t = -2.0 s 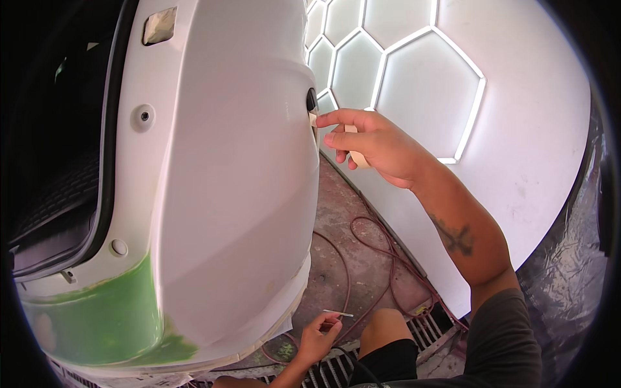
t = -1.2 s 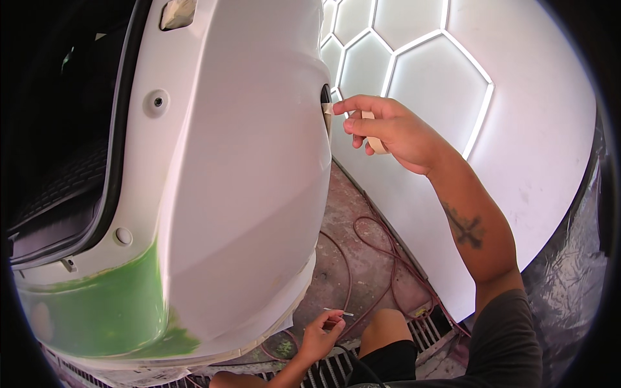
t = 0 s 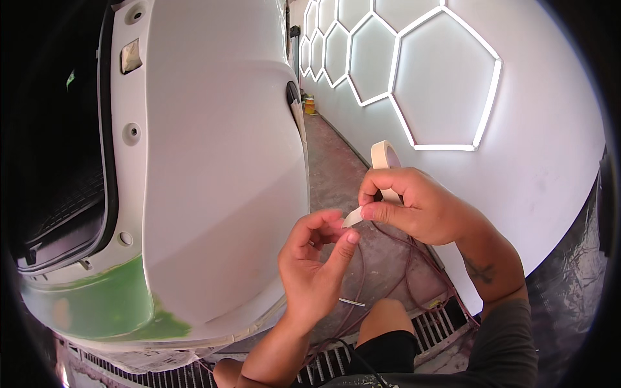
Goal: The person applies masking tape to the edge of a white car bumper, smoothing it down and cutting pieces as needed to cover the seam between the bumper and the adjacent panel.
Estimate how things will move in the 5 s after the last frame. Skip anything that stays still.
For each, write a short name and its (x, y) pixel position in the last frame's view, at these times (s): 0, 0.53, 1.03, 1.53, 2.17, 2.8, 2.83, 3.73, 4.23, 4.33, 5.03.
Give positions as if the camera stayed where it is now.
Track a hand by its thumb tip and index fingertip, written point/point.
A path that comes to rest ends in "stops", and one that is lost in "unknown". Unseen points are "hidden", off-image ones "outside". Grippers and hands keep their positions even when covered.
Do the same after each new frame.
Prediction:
roll of masking tape: (386, 167) (425, 172) (390, 204) (406, 195) (384, 207) (364, 158) (361, 154) (348, 139) (349, 137) (348, 137) (350, 126)
short piece of masking tape: (353, 217) (346, 211) (351, 212) (358, 228) (351, 224) (314, 119) (310, 115) (295, 104) stops
left hand: (350, 233)/(338, 216) (335, 230)/(342, 224) (335, 231)/(340, 218) (346, 229)/(348, 226) (331, 229)/(335, 227) unknown
right hand: (365, 211)/(371, 209) (399, 179)/(393, 183) (364, 221)/(360, 222) (375, 218)/(374, 217) (365, 221)/(365, 226) (335, 137)/(325, 131) (332, 134)/(323, 127) (312, 128)/(310, 120) (309, 119)/(306, 116) (308, 120)/(306, 116) (310, 113)/(304, 110)

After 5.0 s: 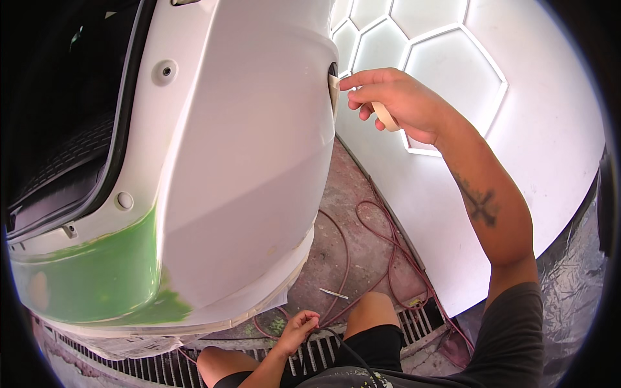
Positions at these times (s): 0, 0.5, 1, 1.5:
roll of masking tape: (384, 115) (386, 101) (385, 101) (385, 110)
right hand: (351, 95)/(340, 92) (352, 81)/(342, 88) (350, 81)/(340, 88) (340, 83)/(342, 91)

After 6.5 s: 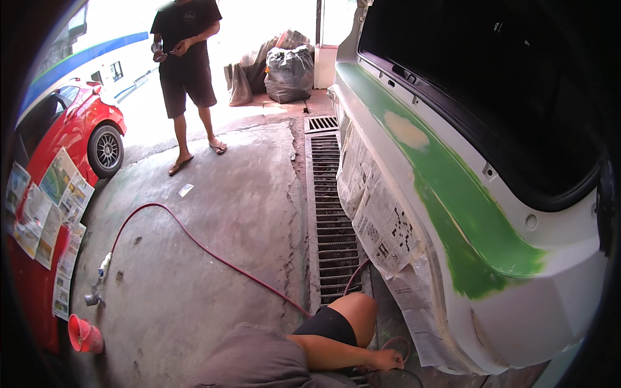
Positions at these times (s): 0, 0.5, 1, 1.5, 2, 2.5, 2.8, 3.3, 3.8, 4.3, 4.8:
left hand: (403, 367)/(399, 368) (403, 373)/(399, 372) (394, 386)/(388, 385) (391, 351)/(379, 364) (384, 354)/(374, 364) (390, 384)/(386, 382) (396, 387)/(392, 384) (398, 385)/(394, 382) stops

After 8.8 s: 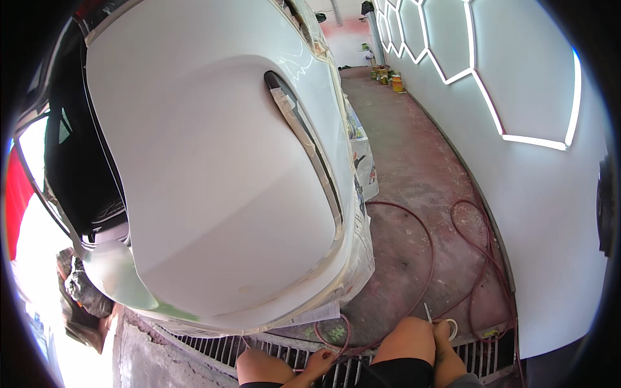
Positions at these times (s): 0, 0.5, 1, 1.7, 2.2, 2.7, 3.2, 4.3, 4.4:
roll of masking tape: (448, 329) (443, 319) (421, 261) (402, 266) (400, 269) (397, 270) (422, 267) (390, 264) (390, 264)
short piece of masking tape: hidden hidden hidden hidden hidden hidden (398, 266) (384, 276) (385, 276)
left hand: (337, 354)/(334, 354) (338, 346)/(335, 346) (368, 300)/(364, 298) (395, 295)/(399, 266) (394, 290)/(394, 270) (384, 287)/(381, 283) (379, 292)/(367, 282) (379, 277)/(376, 279) (380, 277)/(376, 279)
right hand: (430, 324)/(434, 322) (423, 319)/(432, 312) (420, 277)/(437, 242) (399, 296)/(415, 231) (399, 298)/(409, 234) (394, 295)/(403, 246) (412, 258)/(413, 230) (393, 260)/(384, 230) (393, 259)/(385, 230)

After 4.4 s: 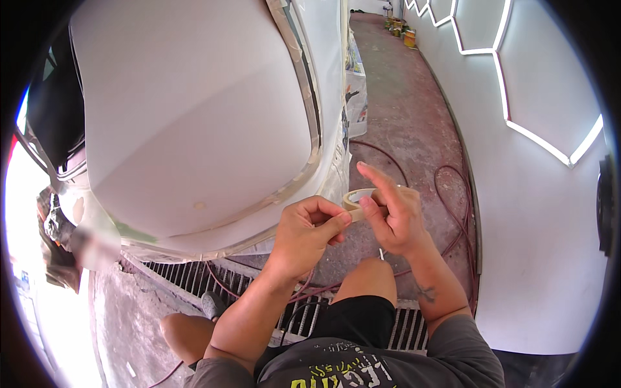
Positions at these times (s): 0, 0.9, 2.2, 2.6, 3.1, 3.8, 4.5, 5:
roll of masking tape: (361, 203) (392, 194) outside (353, 6) (361, 13) (353, 17) (355, 21) outside
short piece of masking tape: (353, 215) (344, 195) outside outside outside outside outside outside
left hand: (347, 216)/(343, 218) (328, 207)/(332, 202) (327, 297)/(330, 291) (331, 296)/(334, 292) (327, 294)/(330, 289) (329, 289)/(332, 284) stops
right hand: (365, 199)/(361, 164) (367, 199)/(362, 197) outside (274, 2)/outside (284, 10)/outside (291, 7)/outside outside outside

